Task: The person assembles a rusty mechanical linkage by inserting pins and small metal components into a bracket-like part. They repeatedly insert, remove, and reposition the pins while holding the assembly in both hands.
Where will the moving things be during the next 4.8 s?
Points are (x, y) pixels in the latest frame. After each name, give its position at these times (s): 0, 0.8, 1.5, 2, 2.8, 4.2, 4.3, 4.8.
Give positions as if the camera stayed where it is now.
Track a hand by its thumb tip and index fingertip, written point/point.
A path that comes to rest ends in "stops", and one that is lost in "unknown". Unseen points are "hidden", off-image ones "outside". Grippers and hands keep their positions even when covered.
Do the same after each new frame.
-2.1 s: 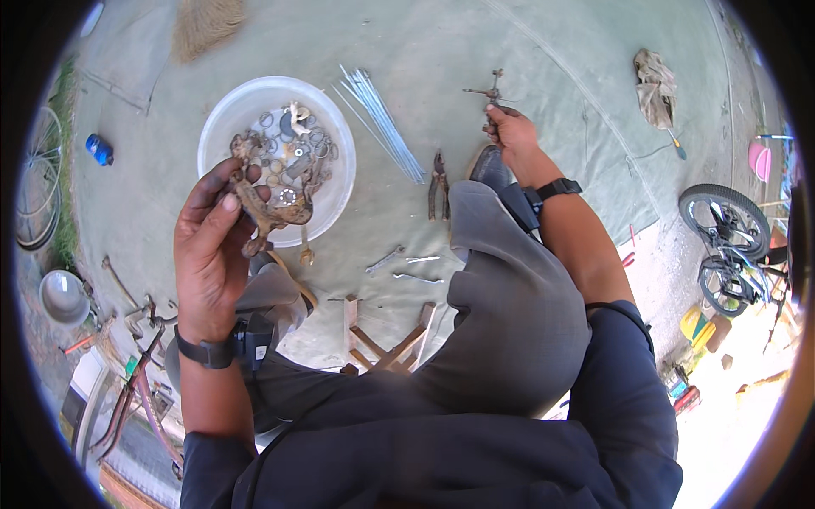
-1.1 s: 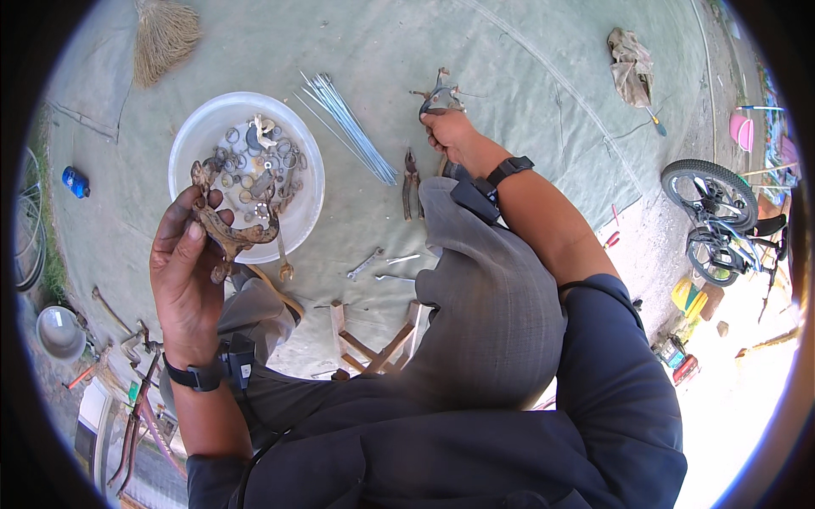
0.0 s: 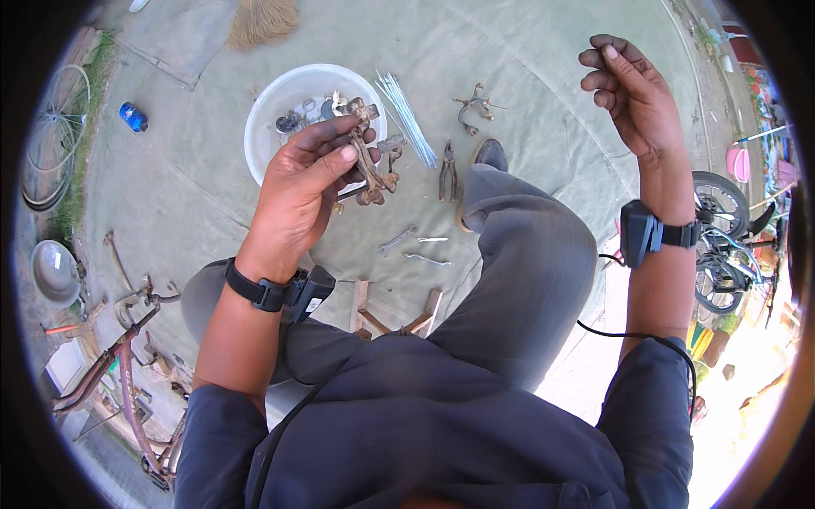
rusty bicycle brake caliper: (368, 159) (393, 187) (390, 187) (388, 188) (388, 189) (396, 187) stops
left hand: (349, 146)/(356, 119) (377, 174)/(377, 142) (374, 174)/(377, 146) (375, 174)/(379, 150) (375, 170)/(382, 160) (377, 172)/(388, 156) (378, 173)/(387, 155) (384, 175)/(390, 160)
right hand: (608, 50)/(586, 39) (431, 187)/(416, 182) (419, 207)/(395, 196) (398, 213)/(392, 203) (394, 217)/(394, 205) (431, 159)/(422, 157) (431, 156)/(424, 157) (422, 174)/(412, 159)

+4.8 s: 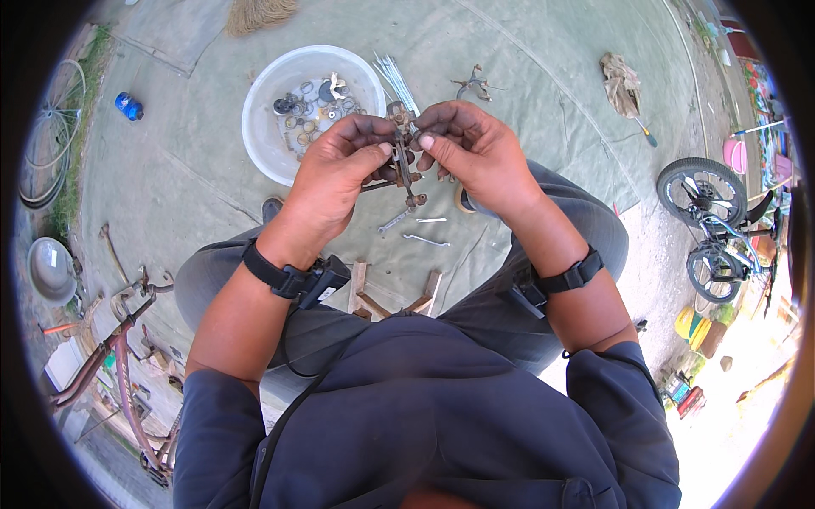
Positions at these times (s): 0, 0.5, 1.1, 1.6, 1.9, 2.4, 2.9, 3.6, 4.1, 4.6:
rusty bicycle brake caliper: (404, 157) (413, 168) (415, 164) (411, 161) (416, 159) (421, 158) (430, 163) (425, 145) (421, 146) (407, 145)
left hand: (387, 143)/(392, 129) (403, 150)/(405, 138) (397, 143)/(407, 137) (391, 140)/(400, 136) (395, 141)/(398, 133) (346, 124)/(357, 119) (370, 147)/(379, 141) (425, 199)/(412, 99) (436, 217)/(414, 110) (411, 208)/(407, 151)
right hand: (425, 141)/(415, 127) (413, 155)/(410, 142) (424, 137)/(420, 115) (418, 139)/(401, 127) (422, 137)/(410, 115) (434, 142)/(405, 112) (441, 152)/(416, 109) (445, 113)/(430, 99) (437, 114)/(417, 109) (411, 123)/(407, 90)

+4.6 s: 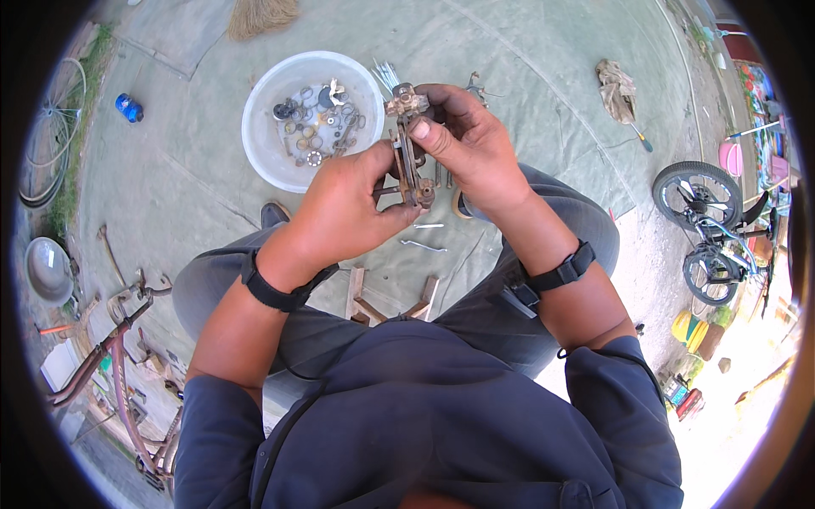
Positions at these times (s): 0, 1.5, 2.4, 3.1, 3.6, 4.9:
rusty bicycle brake caliper: (407, 150) (380, 167) (385, 184) (377, 190) stops
left hand: (410, 212)/(407, 156) (401, 228)/(398, 177) (352, 135)/(362, 126) (361, 138)/(364, 137) (357, 136)/(360, 139) (347, 134)/(360, 134)
right hand: (412, 128)/(408, 96) (388, 216)/(382, 95) (394, 209)/(390, 113) (387, 219)/(380, 125) (384, 220)/(385, 134) (390, 224)/(383, 129)

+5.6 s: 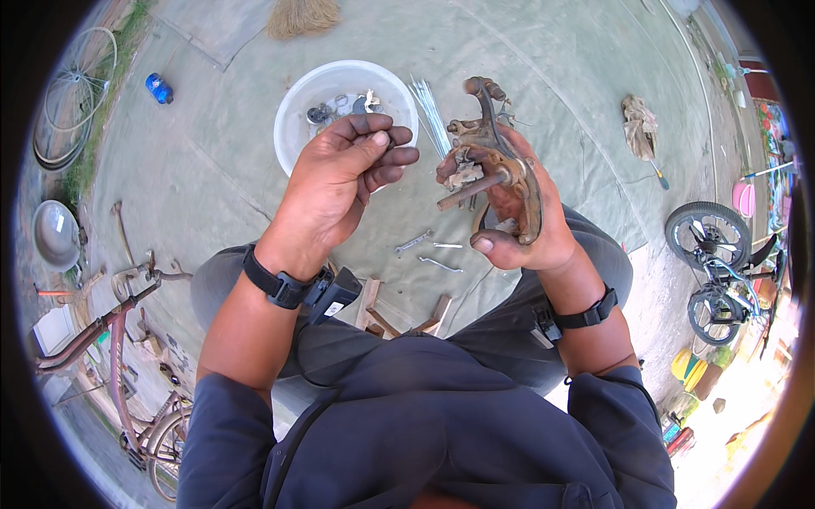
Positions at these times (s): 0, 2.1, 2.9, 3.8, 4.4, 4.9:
rusty bicycle brake caliper: (500, 159) (445, 196) (433, 201) (430, 204) (429, 208) (427, 211)
left hand: (380, 136)/(389, 124) (412, 161)/(399, 119) (406, 157)/(399, 130) (399, 159)/(406, 149) (407, 160)/(413, 157) (401, 162)/(415, 163)
right hand: (471, 245)/(471, 125) (446, 255)/(442, 151) (441, 249)/(437, 159) (436, 245)/(436, 158) stops

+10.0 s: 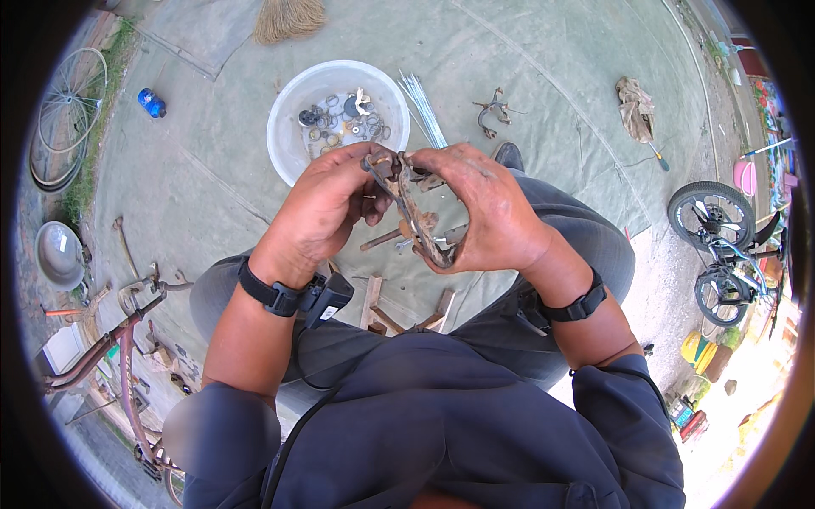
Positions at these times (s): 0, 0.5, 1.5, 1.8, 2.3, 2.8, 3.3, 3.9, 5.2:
rusty bicycle brake caliper: (407, 209) (407, 210) (407, 214) (407, 215) (414, 204) (432, 182) (415, 193) (424, 191) (587, 96)
left hand: (385, 157)/(396, 163) (387, 162)/(393, 163) (384, 163)/(392, 165) (387, 161)/(393, 167) (390, 168)/(391, 169) (390, 172)/(390, 161) (387, 156)/(395, 167) (394, 171)/(391, 171) (305, 106)/(310, 100)
right hand: (423, 245)/(413, 159) (422, 248)/(412, 162) (418, 245)/(412, 160) (421, 247)/(412, 162) (426, 252)/(415, 164) (426, 249)/(422, 153) (427, 250)/(417, 153) (427, 253)/(417, 155) (589, 123)/(547, 67)

